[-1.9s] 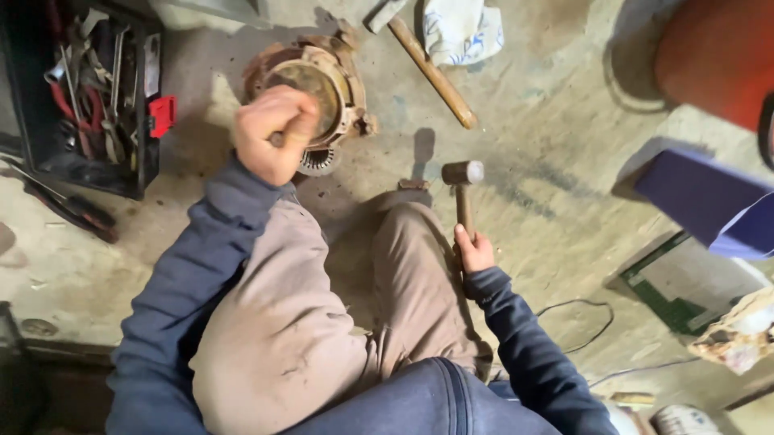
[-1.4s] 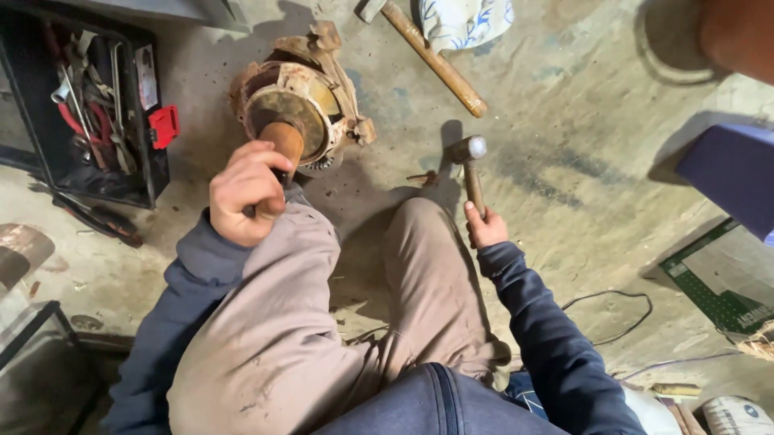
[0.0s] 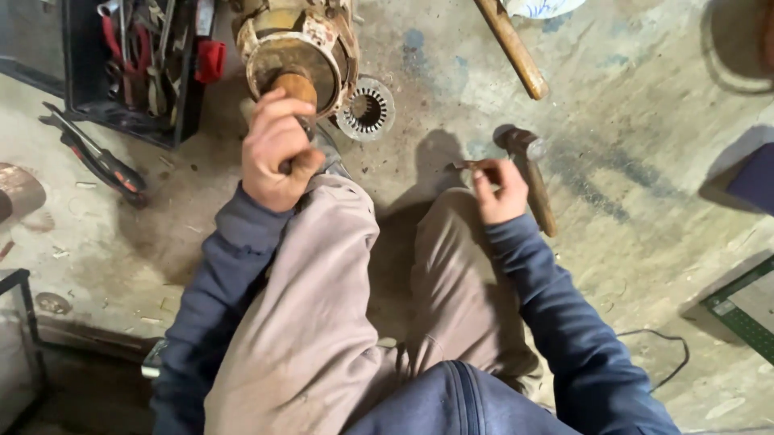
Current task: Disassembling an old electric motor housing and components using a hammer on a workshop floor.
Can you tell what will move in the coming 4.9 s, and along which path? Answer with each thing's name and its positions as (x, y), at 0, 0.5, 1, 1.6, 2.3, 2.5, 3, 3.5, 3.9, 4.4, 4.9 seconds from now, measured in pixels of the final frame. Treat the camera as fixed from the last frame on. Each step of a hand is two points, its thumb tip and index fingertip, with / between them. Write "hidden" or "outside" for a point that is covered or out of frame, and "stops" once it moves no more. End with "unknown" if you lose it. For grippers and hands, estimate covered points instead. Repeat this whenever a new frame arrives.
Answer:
short wooden-handled sledge hammer: (532, 175) (532, 175) (532, 175) (532, 175) (519, 173) (516, 167) (736, 177) hidden (748, 163) (662, 138) (509, 185)
rusty rotor with bracket and impeller: (290, 75) (287, 75) (272, 101) (299, 78) outside outside (349, 6) (322, 15) (297, 10) (296, 34) (307, 9)
rusty round pump housing cover: (327, 24) (329, 17) (295, 29) (322, 7) outside outside outside outside outside outside outside
left hand: (331, 151)/(300, 154) (290, 160)/(275, 161) (285, 200)/(263, 200) (324, 175)/(291, 169) (391, 54)/(377, 41) (422, 58)/(366, 51) (455, 23)/(416, 48) (448, 13)/(405, 43) (422, 13)/(385, 44) (419, 41)/(380, 66) (451, 48)/(396, 70)
right hand: (477, 173)/(480, 167) (442, 193)/(445, 190) (438, 195)/(440, 190) (507, 174)/(515, 163) (505, 212)/(508, 208) (502, 214)/(511, 212) (612, 176)/(605, 179) (699, 215)/(668, 203) (727, 243)/(717, 241) (633, 201)/(650, 220) (520, 234)/(526, 243)

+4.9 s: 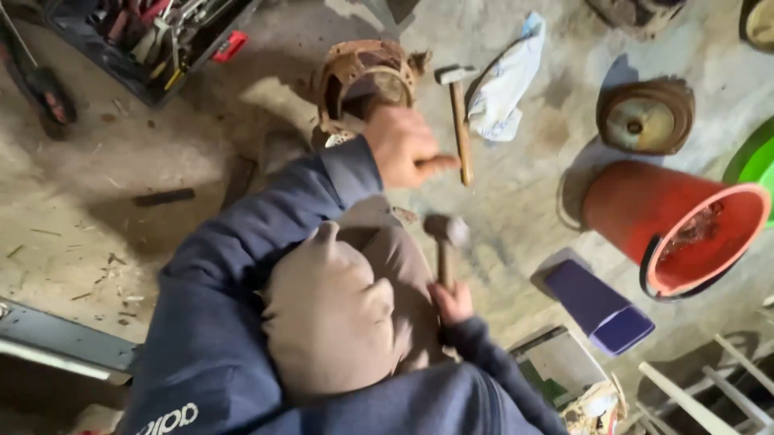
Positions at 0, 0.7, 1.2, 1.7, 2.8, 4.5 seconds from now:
short wooden-handled sledge hammer: (445, 251) (457, 239) (441, 240) (446, 241) (601, 153) (459, 180)
rusty rotor with bracket and impeller: (373, 94) (384, 107) (386, 111) (371, 107) (422, 115) (417, 119)
rusty round pump housing cover: (373, 58) (419, 107) (416, 128) (406, 114) (449, 99) (442, 93)
left hand: (458, 167)/(415, 160) (366, 78)/(337, 108) (371, 98)/(326, 113) (351, 71)/(348, 94) (457, 180)/(424, 171) (454, 199)/(423, 188)
right hand: (431, 283)/(432, 291) (428, 270)/(429, 277) (415, 264)/(418, 259) (430, 271)/(439, 266) (535, 210)/(522, 227) (457, 227)/(449, 242)

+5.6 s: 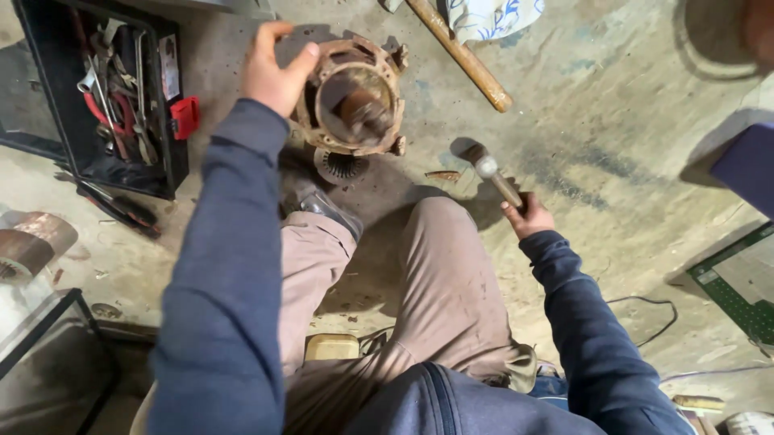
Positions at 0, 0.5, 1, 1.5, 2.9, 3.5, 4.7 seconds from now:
short wooden-handled sledge hammer: (493, 175) hidden hidden hidden (493, 194) stops
rusty rotor with bracket and impeller: (354, 104) (339, 103) (392, 110) (423, 133) (398, 135) (388, 138) (386, 146)
rusty round pump housing cover: (377, 66) (336, 60) (427, 91) (461, 131) (368, 87) (363, 81) (370, 84)
left hand: (313, 45)/(288, 24) (338, 80)/(327, 68) (423, 142)/(421, 134) (401, 136)/(410, 107) (352, 76)/(336, 76) (349, 57)/(331, 54) (359, 67)/(347, 34)
right hand: (504, 205)/(519, 196) (359, 146)/(360, 81) (408, 144)/(405, 96) (442, 171)/(446, 100) (412, 170)/(445, 130) (391, 190)/(418, 174) (381, 187)/(410, 173)

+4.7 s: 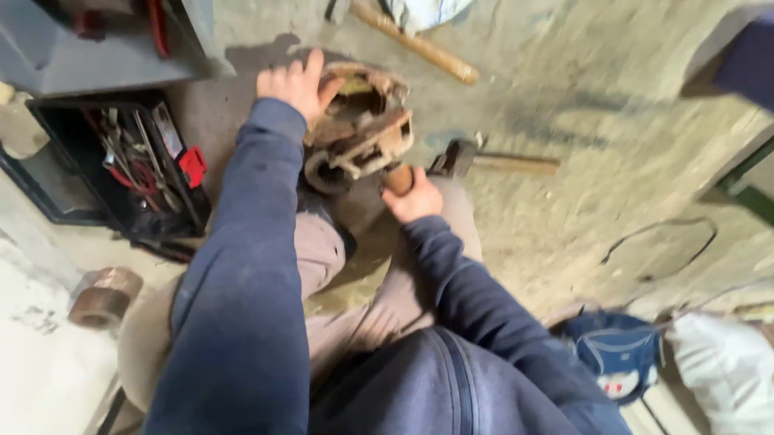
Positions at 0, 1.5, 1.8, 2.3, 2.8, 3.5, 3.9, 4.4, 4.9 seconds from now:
rusty rotor with bracket and impeller: (377, 147) (359, 178) (398, 150) (394, 198) (415, 228) (450, 234) (409, 241) (379, 253) (404, 208)
rusty round pump housing cover: (348, 94) (296, 93) (327, 85) (326, 72) (314, 60) (313, 100) stops
thin curved gasket strip: hidden hidden hidden hidden (426, 211) (488, 249) (364, 269) (317, 297) (200, 285)
left hand: (334, 82)/(314, 55) (266, 91)/(261, 67) (302, 117)/(275, 87) (292, 82)/(281, 72) (275, 66)/(243, 53) (378, 207)/(385, 181) (374, 231)/(370, 230) (327, 216)/(334, 213) (165, 241)/(168, 237)
right hand: (380, 187)/(406, 166) (390, 190)/(396, 160) (413, 189)/(427, 158) (408, 234)/(420, 206) (429, 264)/(440, 236) (447, 275)/(459, 238) (430, 287)/(412, 250) (408, 293)/(392, 265) (429, 240)/(403, 240)

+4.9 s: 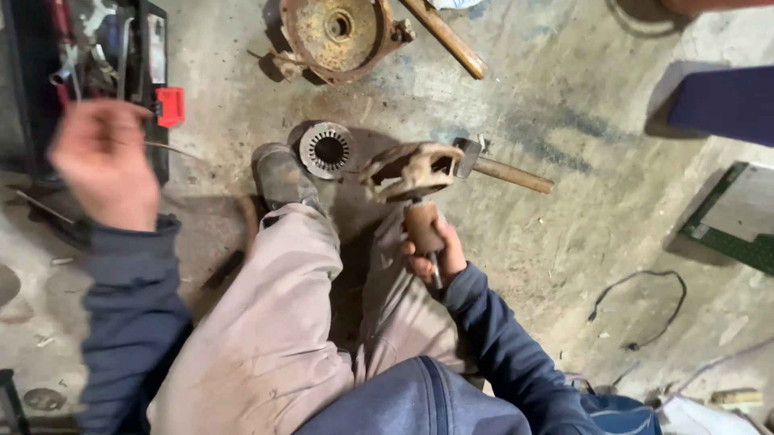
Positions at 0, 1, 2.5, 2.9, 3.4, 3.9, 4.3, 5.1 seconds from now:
rusty rotor with bracket and impeller: (414, 184) (354, 227) (356, 220) (365, 234) (367, 232) (371, 225) (379, 192) (412, 215)
thin curved gasket strip: (167, 147) (226, 126) stops
left hand: (124, 114)/(128, 115) (340, 192)/(359, 174) (329, 228)/(332, 175) (343, 245)/(360, 188) (342, 251)/(359, 185) (338, 260)/(356, 178) (351, 230)/(343, 156) (347, 253)/(369, 210)
right hand: (440, 221)/(407, 227) (375, 239)/(370, 190) (387, 215)/(378, 192) (406, 242)/(416, 203) (394, 237)/(402, 200) (407, 218)/(408, 191) (416, 168)/(406, 157) (430, 179)/(414, 171)

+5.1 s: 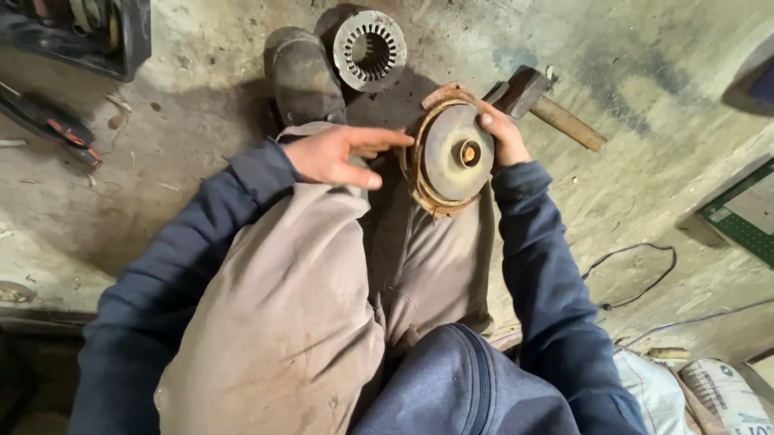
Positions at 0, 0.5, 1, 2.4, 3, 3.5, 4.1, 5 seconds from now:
rusty rotor with bracket and impeller: (450, 152) (441, 141) (418, 74) (382, 105) (383, 110) (388, 112) (438, 125) (419, 118)
left hand: (376, 188)/(409, 139) (399, 183)/(412, 105) (346, 126)/(364, 7) (342, 95)/(340, 44) (343, 108)/(343, 50) (347, 112)/(352, 54) (393, 179)/(414, 67) (376, 161)/(399, 91)
right hand: (486, 112)/(461, 97) (479, 107)/(468, 91) (475, 38)/outside (445, 163)/(453, 137) (443, 156)/(450, 136) (471, 127)/(447, 107) (548, 126)/(479, 100) (489, 108)/(450, 105)

